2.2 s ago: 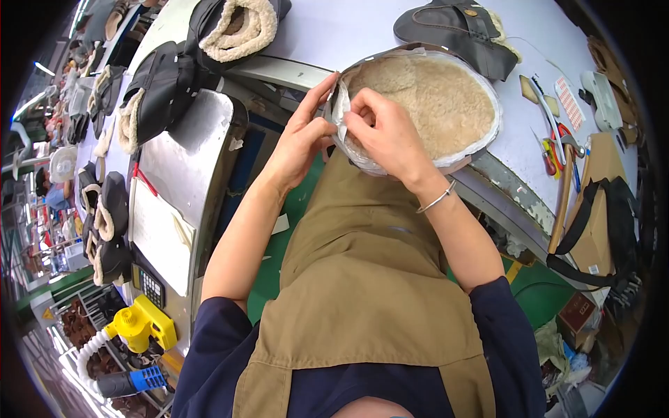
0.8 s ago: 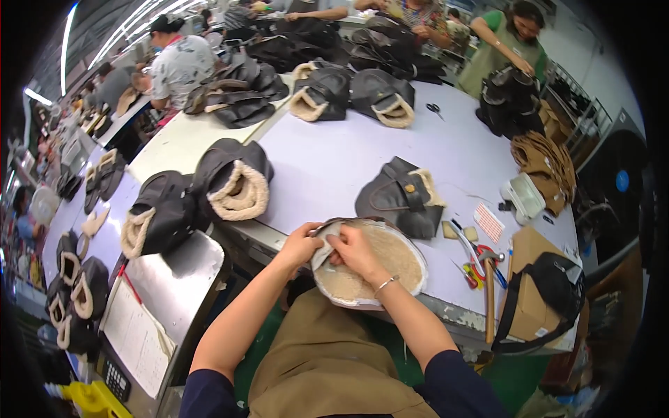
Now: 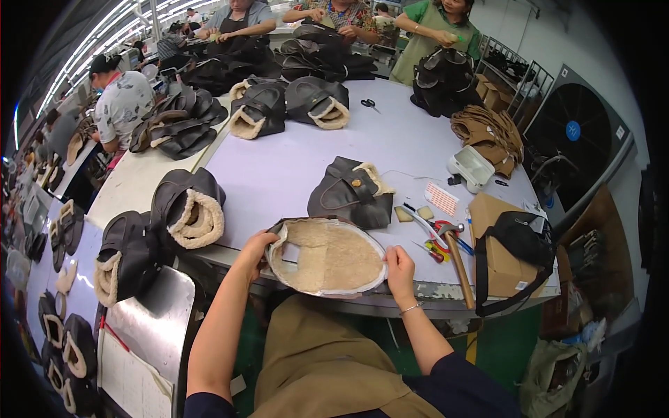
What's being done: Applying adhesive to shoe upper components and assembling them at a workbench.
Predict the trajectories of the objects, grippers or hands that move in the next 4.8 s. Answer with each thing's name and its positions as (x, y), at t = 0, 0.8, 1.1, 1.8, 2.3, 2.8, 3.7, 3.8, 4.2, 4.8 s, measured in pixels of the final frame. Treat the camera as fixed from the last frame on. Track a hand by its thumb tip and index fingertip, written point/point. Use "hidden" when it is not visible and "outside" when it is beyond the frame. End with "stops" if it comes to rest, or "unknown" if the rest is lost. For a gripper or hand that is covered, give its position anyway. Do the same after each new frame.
glue bottle with green nozzle: hidden (417, 49) (417, 49) (394, 131) (388, 137) (353, 231) (308, 258) (309, 257) (314, 252) (312, 248)
left hand: (275, 237)/(279, 237) (272, 239)/(275, 237) (273, 244)/(277, 241) (273, 250)/(277, 239) (281, 247)/(282, 237) (290, 254)/(289, 238) (291, 258)/(290, 233) stops
right hand: (388, 246)/(386, 258) (399, 235)/(398, 246) (413, 150)/(427, 142) (393, 140)/(411, 131) (402, 131)/(401, 133) (368, 229)/(371, 196) (318, 240)/(316, 228) (321, 238)/(319, 227) (320, 233)/(323, 222) (319, 232)/(321, 222)

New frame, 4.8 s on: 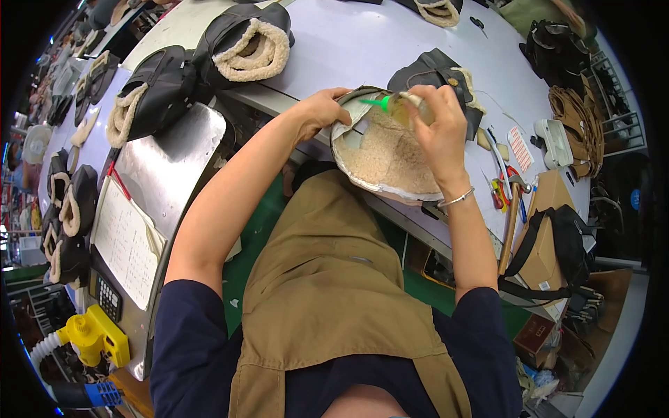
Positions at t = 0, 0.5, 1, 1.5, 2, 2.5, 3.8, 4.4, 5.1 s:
glue bottle with green nozzle: (411, 109) (417, 106) (452, 105) (427, 108) (400, 102) (413, 97) (412, 95) (436, 105) (447, 107)
left hand: (352, 126)/(361, 101) (350, 126)/(361, 101) (343, 127)/(352, 100) (346, 130)/(355, 101) (351, 122)/(364, 97) (350, 126)/(362, 100) (350, 119)/(363, 101) (344, 121)/(359, 100) (388, 104)/(393, 101)
right hand: (405, 105)/(412, 95) (410, 103)/(416, 92) (416, 106)/(424, 93) (394, 118)/(397, 104) (409, 103)/(409, 86) (424, 98)/(421, 81) (426, 100)/(419, 84) (435, 101)/(437, 88) (439, 102)/(445, 89)

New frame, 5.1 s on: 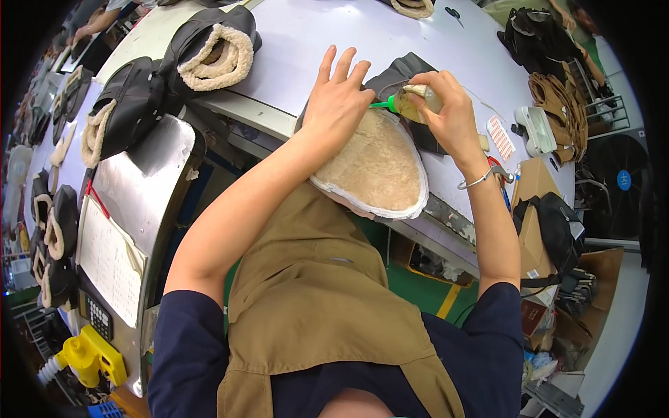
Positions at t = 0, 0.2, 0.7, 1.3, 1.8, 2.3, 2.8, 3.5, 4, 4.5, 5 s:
fleece-lined leather shoe upper: (366, 159) (366, 160) (361, 167) (357, 166) (358, 167) (358, 172) stops
glue bottle with green nozzle: (417, 102) (416, 103) (436, 121) (416, 108) (407, 108) (413, 118) (409, 136) (408, 130) (421, 126) (469, 142) (465, 146)
left hand: (358, 101)/(363, 98) (364, 104)/(363, 103) (348, 130)/(345, 129) (344, 129)/(349, 126) (345, 129)/(347, 125) (355, 130)/(346, 145) (359, 122)/(343, 124) (345, 134)/(344, 137) (350, 136)/(349, 139) stops
right hand: (412, 96)/(417, 82) (410, 97)/(414, 83) (426, 116)/(432, 101) (411, 98)/(420, 85) (400, 99)/(409, 84) (405, 111)/(414, 95) (403, 137)/(410, 117) (402, 121)/(412, 109) (413, 115)/(421, 102) (475, 143)/(467, 130) (469, 142)/(469, 126)

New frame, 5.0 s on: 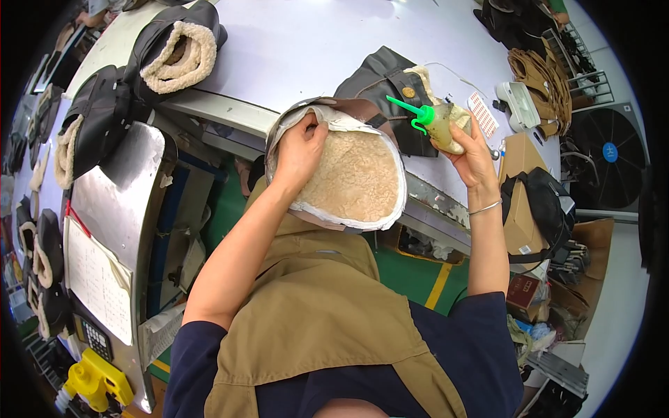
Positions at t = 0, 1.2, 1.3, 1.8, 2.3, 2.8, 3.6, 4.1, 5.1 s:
glue bottle with green nozzle: (447, 125) (419, 116) (417, 113) (405, 110) (414, 117) (410, 113) (417, 111) (435, 121) (432, 113)
left hand: (326, 124)/(325, 126) (328, 126)/(327, 126) (328, 126)/(327, 126) (326, 121)/(327, 126) (325, 115)/(328, 124) (327, 110)/(328, 121) (326, 109)/(328, 117) (325, 114)/(327, 123) (326, 115)/(327, 125)
right hand: (451, 122)/(450, 105) (410, 115)/(416, 93) (410, 113)/(417, 91) (409, 109)/(409, 87) (422, 122)/(405, 106) (415, 105)/(392, 91) (425, 111)/(408, 93) (438, 118)/(433, 93) (435, 118)/(432, 95)

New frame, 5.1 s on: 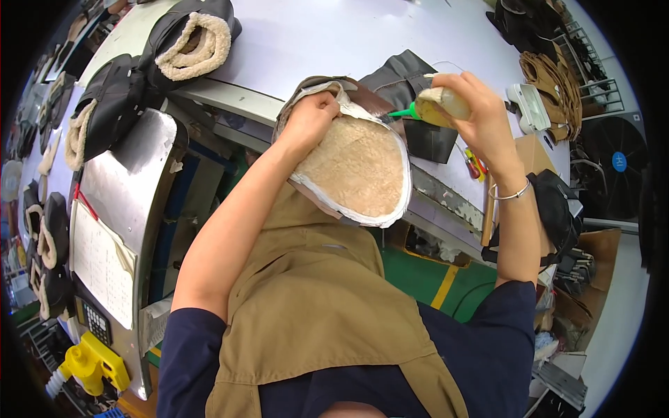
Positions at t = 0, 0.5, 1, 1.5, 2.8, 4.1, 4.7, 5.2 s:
glue bottle with green nozzle: (441, 107) (441, 113) (451, 122) (460, 120) (405, 102) (396, 97) (380, 100) (383, 102)
left hand: (337, 108)/(338, 118) (336, 110)/(334, 117) (334, 108)/(334, 118) (332, 109)/(332, 119) (326, 100)/(334, 108) (320, 119)/(335, 126) (325, 122)/(329, 131) (323, 122)/(328, 133)
right hand: (444, 112)/(441, 89) (438, 109)/(441, 91) (445, 117)/(448, 99) (455, 118)/(458, 96) (404, 101)/(403, 78) (387, 95)/(395, 70) (382, 92)/(393, 74) (394, 108)/(387, 78)

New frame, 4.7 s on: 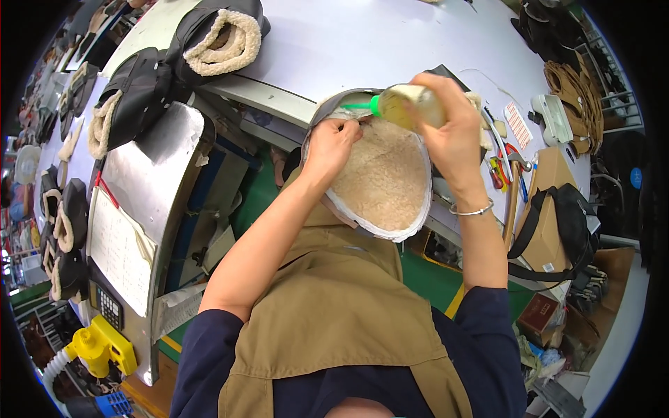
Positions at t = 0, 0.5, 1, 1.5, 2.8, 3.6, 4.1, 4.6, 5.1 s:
fleece-lined leather shoe upper: (368, 164) (369, 163) (369, 164) (367, 164) (359, 158) (355, 156) stops
glue bottle with green nozzle: (410, 107) (412, 109) (418, 113) (407, 111) (395, 111) (382, 102) (369, 97) (391, 99) (412, 105)
left hand: (354, 125)/(357, 134) (352, 125)/(356, 136) (353, 124)/(356, 137) (351, 122)/(353, 138) (353, 103)/(359, 112) (351, 100)/(357, 106) (351, 103)/(357, 110) stops
right hand: (413, 98)/(423, 81) (423, 114)/(417, 85) (420, 121)/(417, 94) (408, 106)/(420, 90) (405, 117)/(397, 100) (391, 118)/(372, 124) (383, 114)/(364, 114) (406, 119)/(381, 116) (418, 115)/(401, 102)

